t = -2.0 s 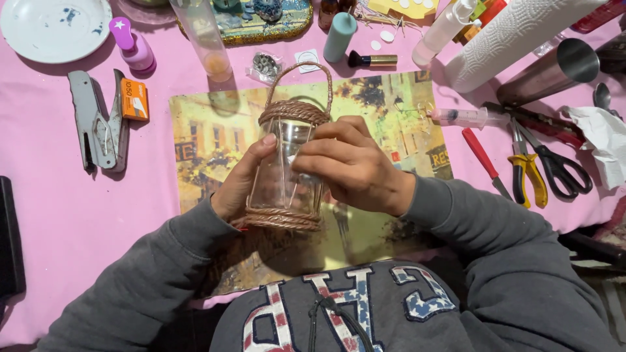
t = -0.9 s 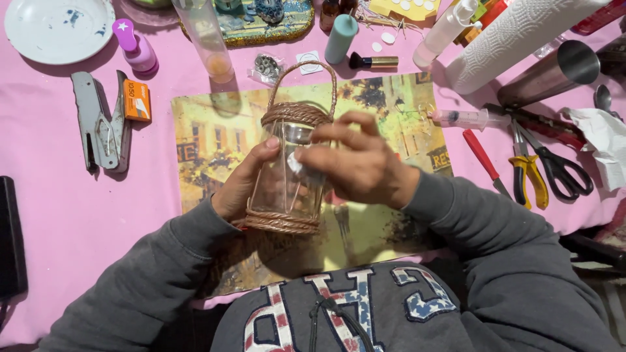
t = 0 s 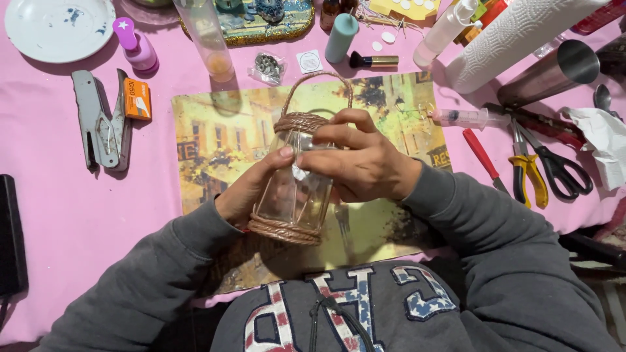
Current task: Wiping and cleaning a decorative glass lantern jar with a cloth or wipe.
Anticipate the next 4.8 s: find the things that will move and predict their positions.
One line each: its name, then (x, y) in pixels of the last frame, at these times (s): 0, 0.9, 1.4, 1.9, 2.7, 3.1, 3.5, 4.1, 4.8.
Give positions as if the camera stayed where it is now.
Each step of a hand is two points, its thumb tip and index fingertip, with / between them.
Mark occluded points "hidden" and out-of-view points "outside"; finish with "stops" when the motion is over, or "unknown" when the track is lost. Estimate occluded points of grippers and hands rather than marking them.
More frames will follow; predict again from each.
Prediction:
glass lantern jar with braided copper trim and handle: (296, 179) (294, 175) (290, 168) (284, 164) (288, 165) (289, 169) (289, 169) (284, 164) (291, 171)
small crumpled white wipe: (299, 169) (296, 203) (289, 223) (292, 199) (320, 128) (311, 138) (302, 147) (299, 188) (309, 144)
left hand: (289, 146)/(306, 167) (283, 147)/(302, 154) (277, 142)/(296, 157) (259, 126)/(290, 139) (265, 135)/(319, 140) (263, 128)/(292, 149) (261, 125)/(293, 148) (255, 125)/(289, 151) (263, 135)/(293, 156)
right hand: (301, 184)/(292, 178) (312, 186)/(297, 184) (305, 218)/(295, 214) (312, 200)/(296, 195) (328, 137)/(328, 123) (309, 180)/(296, 178) (319, 178)/(298, 165) (311, 199)/(290, 193) (315, 178)/(300, 154)

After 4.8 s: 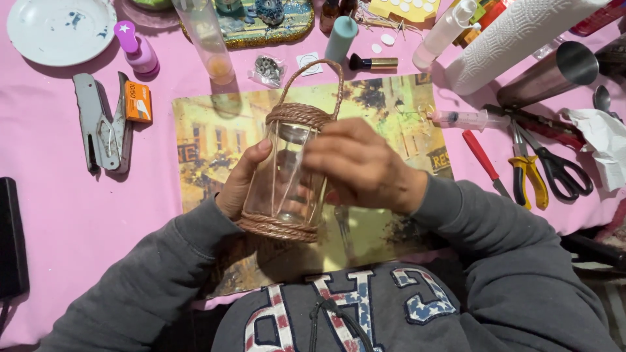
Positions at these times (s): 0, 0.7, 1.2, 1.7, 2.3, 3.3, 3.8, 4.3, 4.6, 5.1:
glass lantern jar with braided copper trim and handle: (291, 173) (287, 165) (287, 160) (288, 161) (284, 155) (289, 164) (289, 160) (298, 167) (292, 164) (291, 162)
small crumpled white wipe: (309, 147) (292, 202) (321, 153) (318, 158) (320, 157) (320, 136) (324, 125) (310, 135) (307, 143) (290, 190)
left hand: (263, 137)/(293, 157) (264, 128)/(303, 147) (265, 126)/(299, 140) (263, 120)/(301, 137) (264, 120)/(295, 133) (279, 135)/(298, 145) (245, 135)/(305, 143) (263, 140)/(306, 155) (265, 146)/(303, 148) (264, 146)/(299, 146)
right hand: (315, 180)/(299, 157) (306, 197)/(295, 186) (306, 191)/(293, 183) (311, 199)/(297, 196) (314, 199)/(298, 196) (321, 142)/(318, 136) (328, 127)/(334, 114) (319, 177)/(302, 154) (321, 170)/(305, 165) (316, 185)/(294, 175)

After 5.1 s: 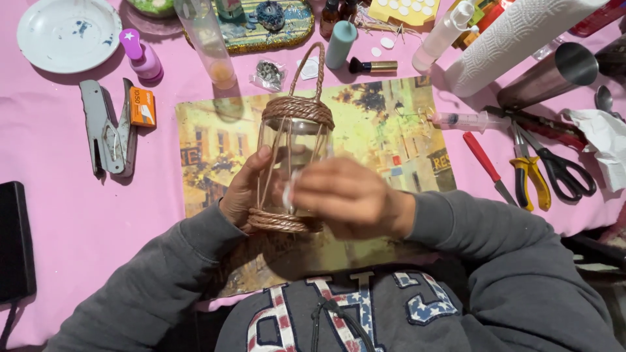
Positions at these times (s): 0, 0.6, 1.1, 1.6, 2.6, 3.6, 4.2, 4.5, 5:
glass lantern jar with braided copper trim and handle: (291, 165) (291, 163) (295, 168) (298, 176) (297, 174) (295, 167) (296, 170) (293, 166) (296, 173)
small crumpled white wipe: (290, 193) (307, 133) (303, 152) (302, 196) (303, 196) (296, 202) (319, 119) (292, 196) (306, 172)
left hand: (265, 149)/(299, 149) (264, 148)/(304, 153) (272, 150)/(305, 154) (282, 158)/(310, 159) (279, 157)/(309, 162) (278, 139)/(304, 160) (288, 146)/(320, 158) (269, 147)/(296, 160) (279, 159)/(303, 153)
right hand: (315, 187)/(294, 177) (319, 170)/(303, 147) (322, 159)/(303, 151) (326, 173)/(314, 162) (312, 186)/(301, 178) (308, 203)/(293, 198) (325, 127)/(316, 122) (312, 187)/(295, 181) (321, 167)/(308, 160)

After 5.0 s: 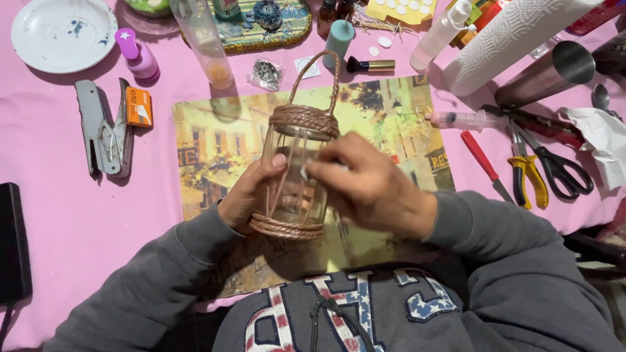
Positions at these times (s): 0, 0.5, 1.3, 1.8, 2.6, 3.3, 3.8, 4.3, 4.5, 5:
glass lantern jar with braided copper trim and handle: (295, 173) (296, 177) (296, 177) (293, 174) (292, 168) (292, 166) (292, 165) (287, 163) (287, 164) (285, 156)
small crumpled white wipe: (305, 172) (311, 166) (323, 141) (315, 151) (303, 164) (307, 150) (307, 148) (296, 183) (292, 195) (299, 161)
left hand: (278, 159)/(302, 153) (286, 163)/(312, 160) (282, 164)/(316, 166) (268, 152)/(312, 154) (266, 144)/(304, 156) (266, 141)/(308, 158) (266, 141)/(303, 157) (257, 141)/(298, 149) (258, 141)/(299, 152) (256, 138)/(297, 146)
right hand: (320, 167)/(307, 160) (313, 182)/(311, 173) (329, 142)/(324, 139) (326, 152)/(324, 143) (311, 175)/(300, 159) (318, 198)/(300, 149) (320, 184)/(306, 147) (314, 194)/(298, 174) (309, 204)/(295, 171) (312, 185)/(291, 174)

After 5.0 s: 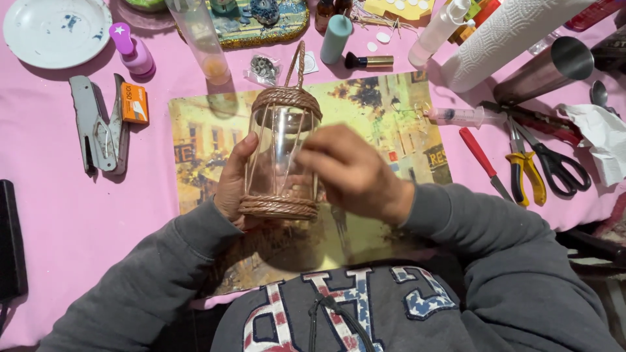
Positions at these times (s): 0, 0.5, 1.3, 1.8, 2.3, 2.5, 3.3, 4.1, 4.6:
glass lantern jar with braided copper trim and handle: (283, 154) (281, 157) (279, 158) (280, 160) (283, 164) (285, 167) (290, 174) (287, 173) (283, 171)
small crumpled white wipe: (296, 159) (292, 175) (290, 191) (292, 188) (332, 137) (313, 149) (329, 119) (293, 221) (301, 197)
left hand: (254, 136)/(294, 144) (247, 136)/(294, 146) (242, 137)/(292, 145) (244, 138)/(293, 147) (251, 146)/(311, 146) (255, 149)/(308, 146) (265, 159)/(303, 147) (263, 161)/(298, 139) (247, 155)/(298, 137)
right hand: (309, 183)/(288, 172) (308, 168)/(293, 158) (307, 194)/(289, 182) (305, 193)/(295, 174) (338, 142)/(337, 96) (325, 151)/(317, 136) (336, 133)/(325, 127) (321, 210)/(301, 202) (324, 191)/(306, 185)

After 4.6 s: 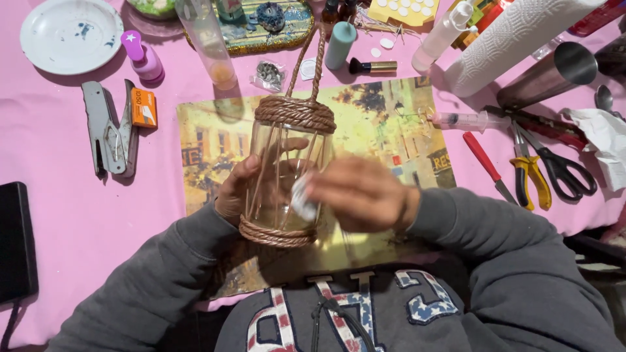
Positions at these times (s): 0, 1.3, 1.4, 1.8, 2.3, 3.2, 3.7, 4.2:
glass lantern jar with braided copper trim and handle: (287, 172) (284, 168) (284, 169) (288, 169) (289, 169) (293, 170) (288, 167) (280, 161)
small crumpled white wipe: (304, 197) (305, 186) (313, 184) (306, 180) (330, 119) (295, 190) (293, 227) (293, 202)
left hand: (251, 156)/(301, 139) (250, 152)/(299, 136) (251, 153)/(299, 137) (258, 156)/(301, 140) (263, 157)/(304, 142) (271, 160)/(301, 144) (269, 154)/(304, 141) (249, 144)/(301, 142)
right hand: (326, 191)/(309, 185) (332, 168)/(309, 168) (334, 174)/(310, 181) (325, 164)/(311, 166) (337, 135)/(324, 131) (315, 188)/(294, 179) (311, 220)/(298, 212) (318, 142)/(311, 139)

